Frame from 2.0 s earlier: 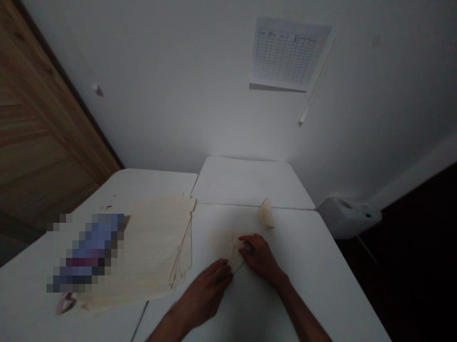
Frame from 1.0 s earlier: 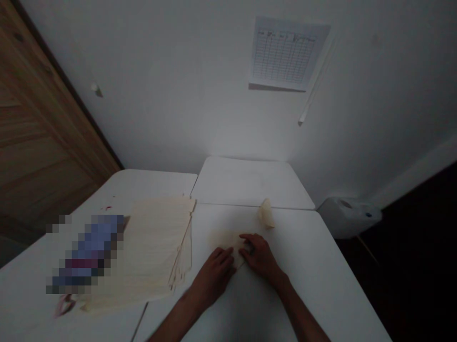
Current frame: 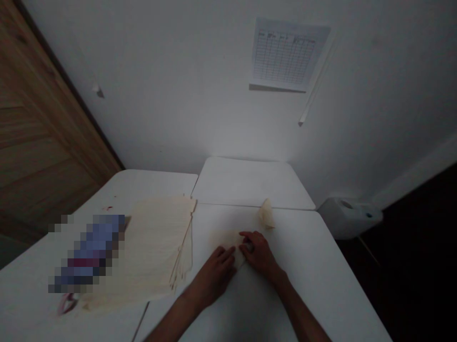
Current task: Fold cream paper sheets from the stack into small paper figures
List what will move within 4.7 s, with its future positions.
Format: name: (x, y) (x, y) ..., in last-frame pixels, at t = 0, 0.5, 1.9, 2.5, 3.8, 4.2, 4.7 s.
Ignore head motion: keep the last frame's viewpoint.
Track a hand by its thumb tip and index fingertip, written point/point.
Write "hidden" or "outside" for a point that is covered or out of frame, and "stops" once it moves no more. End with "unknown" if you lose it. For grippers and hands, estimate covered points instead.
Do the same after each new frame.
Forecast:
right hand: (243, 247)/(240, 235) (246, 252)/(242, 252) (252, 268)/(244, 266) (246, 272)/(238, 266) (244, 279)/(239, 273) (253, 264)/(250, 258) (261, 254)/(258, 250)

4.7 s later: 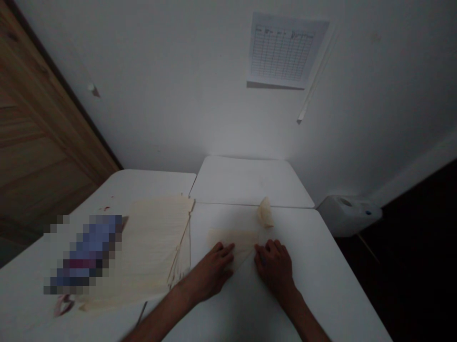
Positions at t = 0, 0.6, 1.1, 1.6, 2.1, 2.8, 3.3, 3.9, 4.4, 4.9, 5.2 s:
left hand: (228, 272)/(233, 271) (233, 266)/(236, 268) (232, 267)/(235, 267) (229, 263)/(235, 264) (229, 266)/(236, 252) (230, 266)/(238, 250) (231, 271)/(237, 250) (231, 272)/(236, 249) (227, 255)/(236, 255) (224, 246)/(231, 242) (223, 246)/(230, 231)
right hand: (260, 253)/(257, 249) (248, 260)/(242, 248) (257, 255)/(255, 242) (244, 257)/(239, 251) (241, 260)/(236, 250) (249, 260)/(247, 248) (249, 264)/(243, 250) (258, 256)/(253, 244) (251, 248)/(249, 238) (243, 247)/(239, 229) (243, 248)/(238, 231)

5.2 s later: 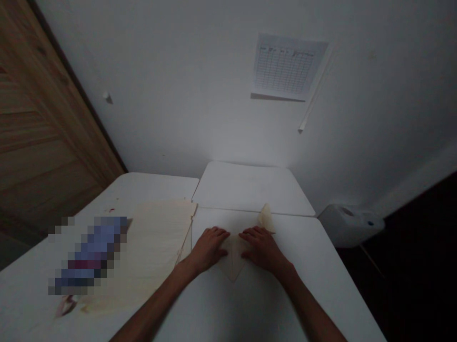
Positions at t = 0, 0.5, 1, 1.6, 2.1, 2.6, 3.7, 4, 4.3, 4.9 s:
left hand: (224, 251)/(231, 237) (224, 252)/(230, 240) (224, 252)/(229, 243) (227, 249)/(230, 245) (225, 251)/(229, 253) (224, 255)/(229, 255) (222, 266)/(236, 258) (223, 266)/(234, 259) (222, 267)/(234, 259) (228, 263)/(235, 257)
right hand: (243, 255)/(239, 237) (244, 255)/(239, 239) (243, 254)/(237, 239) (239, 246)/(238, 247) (241, 251)/(238, 251) (244, 256)/(240, 255) (244, 262)/(236, 259) (246, 261)/(237, 258) (254, 263)/(245, 254) (260, 255)/(253, 250)

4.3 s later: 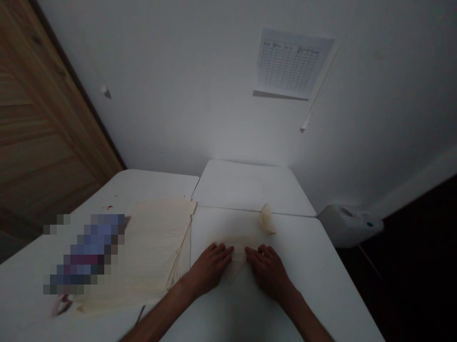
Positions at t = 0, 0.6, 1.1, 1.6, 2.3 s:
left hand: (222, 267)/(234, 259) (227, 262)/(235, 257) (232, 249)/(235, 249) (233, 249)/(235, 249) (231, 258)/(235, 257)
right hand: (254, 263)/(245, 254) (260, 255)/(253, 250) (256, 248)/(253, 244) (254, 246)/(253, 246) (258, 251)/(253, 251)

